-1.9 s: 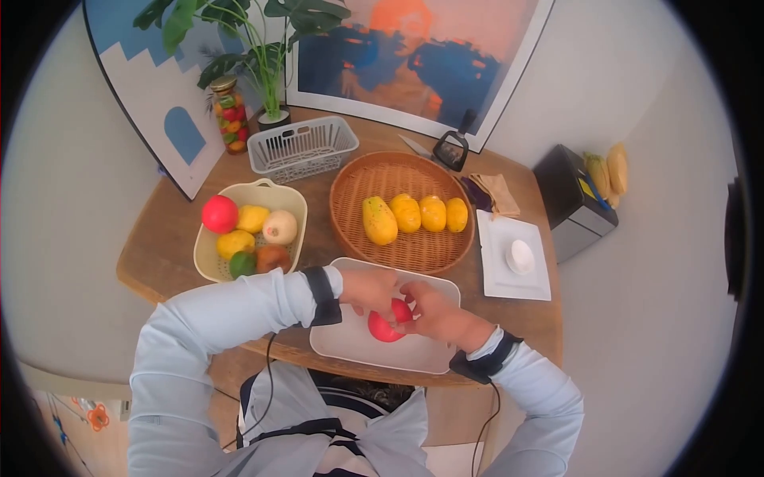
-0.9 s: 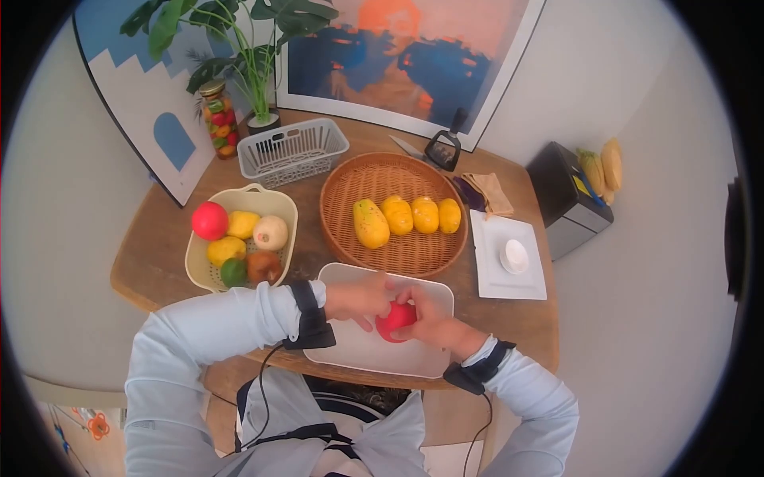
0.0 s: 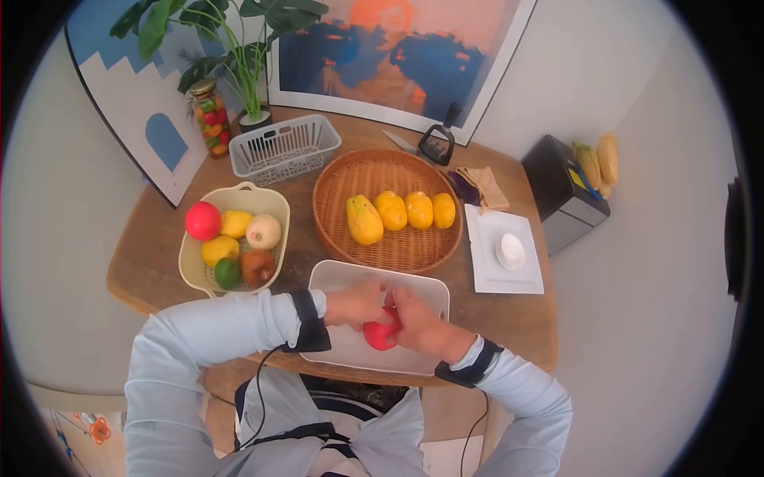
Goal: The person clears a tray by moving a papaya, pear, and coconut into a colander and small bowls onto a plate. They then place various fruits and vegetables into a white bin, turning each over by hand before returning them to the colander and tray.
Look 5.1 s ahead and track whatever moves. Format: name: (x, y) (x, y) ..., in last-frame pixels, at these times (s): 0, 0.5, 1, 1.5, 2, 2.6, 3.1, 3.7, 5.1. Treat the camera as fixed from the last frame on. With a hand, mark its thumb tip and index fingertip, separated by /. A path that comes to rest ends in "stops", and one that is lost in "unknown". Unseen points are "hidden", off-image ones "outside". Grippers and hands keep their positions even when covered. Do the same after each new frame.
red tomato: (383, 329) (382, 324) (392, 332) (413, 259) (412, 196) (413, 193) (417, 199) (424, 196) (426, 195)
left hand: (397, 321)/(388, 296) (400, 290)/(385, 289) (397, 297)/(385, 293) (406, 230)/(419, 246) (400, 168)/(421, 176) (406, 207)/(405, 168) (415, 222)/(415, 172) (416, 226)/(419, 169) (419, 225)/(420, 169)
right hand: (380, 337)/(384, 300) (374, 333)/(380, 299) (384, 351)/(382, 306) (406, 272)/(416, 231) (429, 185)/(426, 179) (428, 187)/(428, 172) (429, 192)/(433, 176) (421, 202)/(442, 170) (456, 200)/(445, 170)

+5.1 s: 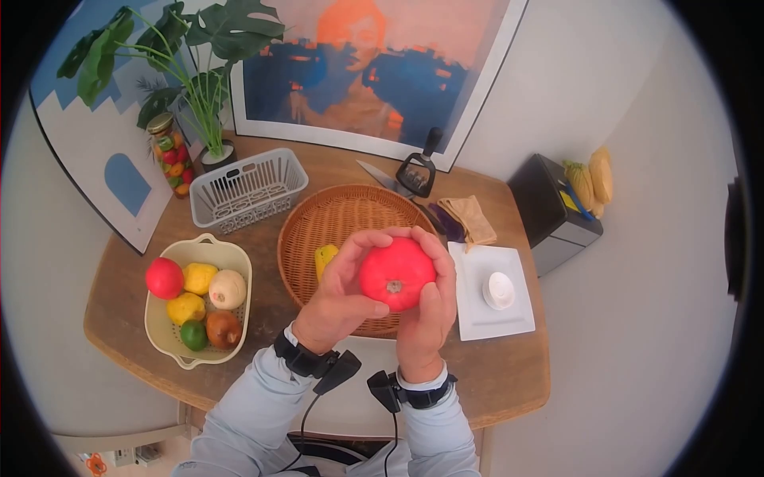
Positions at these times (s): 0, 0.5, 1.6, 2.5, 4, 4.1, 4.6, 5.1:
red tomato: (396, 274) (403, 272) (400, 271) (369, 281) (370, 297) (377, 303) (381, 299) (373, 288)
left hand: (389, 314)/(390, 241) (390, 271)/(398, 235) (374, 268)/(387, 233) (336, 238)/(377, 241) (346, 249)/(382, 251) (356, 256)/(389, 255) (369, 255)/(392, 252) (350, 239)/(386, 250)
right hand: (434, 282)/(422, 237) (422, 283)/(430, 241) (390, 282)/(423, 247) (354, 296)/(391, 253) (388, 292)/(393, 269) (389, 291)/(393, 271) (360, 292)/(384, 259) (363, 280)/(376, 267)

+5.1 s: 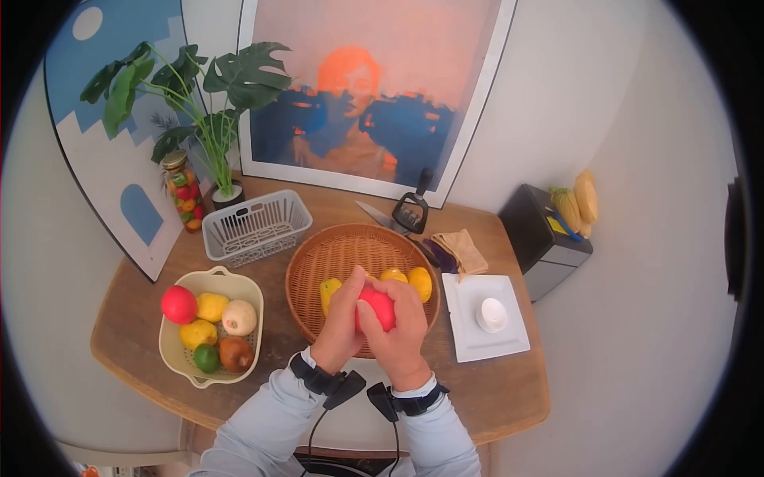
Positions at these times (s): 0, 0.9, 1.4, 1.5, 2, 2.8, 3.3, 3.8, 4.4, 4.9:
red tomato: (374, 310) (376, 306) (383, 313) (386, 314) (360, 288) (379, 289) (396, 312) (368, 333) stops
red tomato: (179, 304) (179, 304) (179, 304) (179, 304) (179, 304) (179, 304) (179, 304) (222, 340) (316, 397) (351, 404)
left hand: (353, 269)/(384, 279) (357, 272)/(388, 278) (375, 279)/(393, 282) (378, 281)/(395, 284) (325, 259)/(365, 264) (393, 308)/(380, 276) (391, 332)/(387, 317) (193, 311)/(197, 295) (313, 420)/(334, 384) (337, 402)/(356, 385)
right hand: (365, 303)/(376, 291) (371, 296)/(381, 281) (391, 287)/(393, 286) (404, 285)/(399, 287) (380, 294)/(388, 274) (399, 287)/(390, 288) (397, 319)/(406, 314) (364, 368)/(373, 344) (383, 393)/(389, 371) (383, 429)/(380, 401)

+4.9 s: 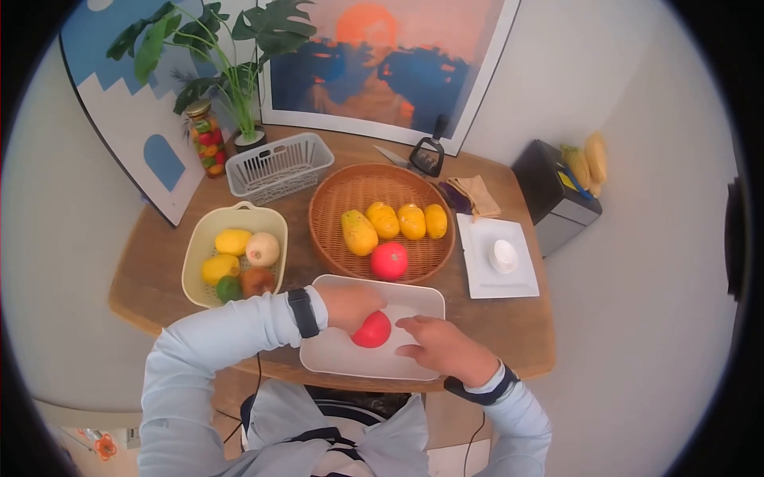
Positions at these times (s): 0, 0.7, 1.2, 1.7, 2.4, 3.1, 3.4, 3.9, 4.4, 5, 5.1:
red tomato: (370, 328) (357, 322) (379, 337) (382, 343) (368, 329) (385, 348) (388, 354) (393, 342) (387, 345) (394, 326) (392, 334)
left hand: (356, 327)/(375, 310) (342, 333)/(346, 318) (371, 343)/(378, 326) (354, 333)/(361, 313) (368, 340)/(368, 320) (378, 357)/(377, 335) (374, 362)/(368, 342) (388, 352)/(386, 328) (390, 341)/(388, 317) (394, 341)/(386, 326) (391, 352)/(389, 336)
right hand: (401, 352)/(399, 324) (383, 335)/(383, 316) (392, 350)/(400, 342) (388, 348)/(372, 329) (390, 334)/(386, 312) (397, 348)/(399, 325) (384, 355)/(388, 335) (390, 344)/(393, 322) (395, 334)/(399, 317) (393, 338)/(391, 319) (390, 342)/(389, 328)

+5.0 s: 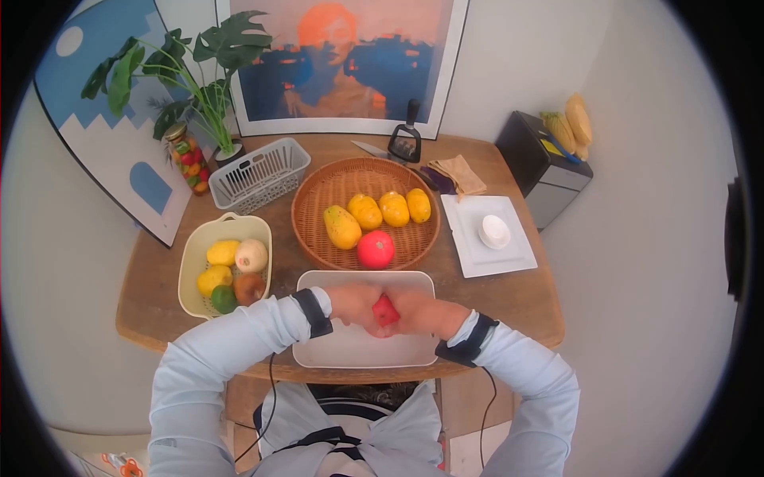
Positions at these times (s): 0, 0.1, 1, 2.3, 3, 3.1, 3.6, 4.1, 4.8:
red tomato: (383, 314) (382, 322) (384, 210) (382, 189) (378, 196) stops
left hand: (384, 329)/(377, 315) (383, 340)/(380, 325) (371, 171)/(400, 188) (388, 199)/(377, 164) (365, 187)/(373, 172) (362, 186)/(372, 172) (361, 186)/(371, 185) (347, 177)/(366, 188) (357, 185)/(366, 191)
right hand: (384, 326)/(381, 308) (382, 330)/(380, 316) (380, 224)/(399, 189) (392, 185)/(396, 172) (391, 189)/(396, 179) (387, 189)/(390, 179) (383, 196)/(384, 175) (374, 199)/(379, 173) (374, 197)/(379, 175)

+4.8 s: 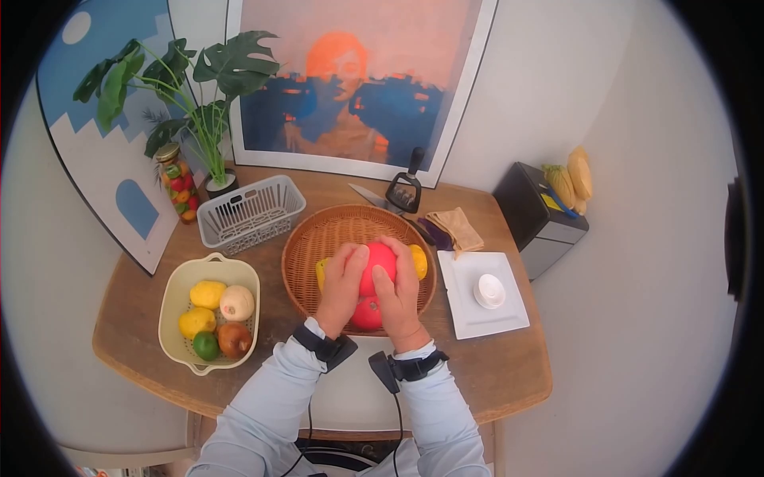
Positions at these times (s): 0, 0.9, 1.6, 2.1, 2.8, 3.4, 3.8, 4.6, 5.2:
left hand: (358, 250)/(366, 255) (357, 246)/(373, 245) (346, 240)/(374, 241) (360, 247)/(376, 248) (348, 243)/(374, 254) (350, 251)/(369, 251) (360, 255)/(371, 256) (356, 249)/(366, 240) (352, 248)/(368, 245)
right hand: (378, 268)/(383, 242) (396, 256)/(386, 246) (366, 263)/(373, 242) (382, 257)/(381, 253) (378, 260)/(380, 248) (378, 260)/(385, 245) stops

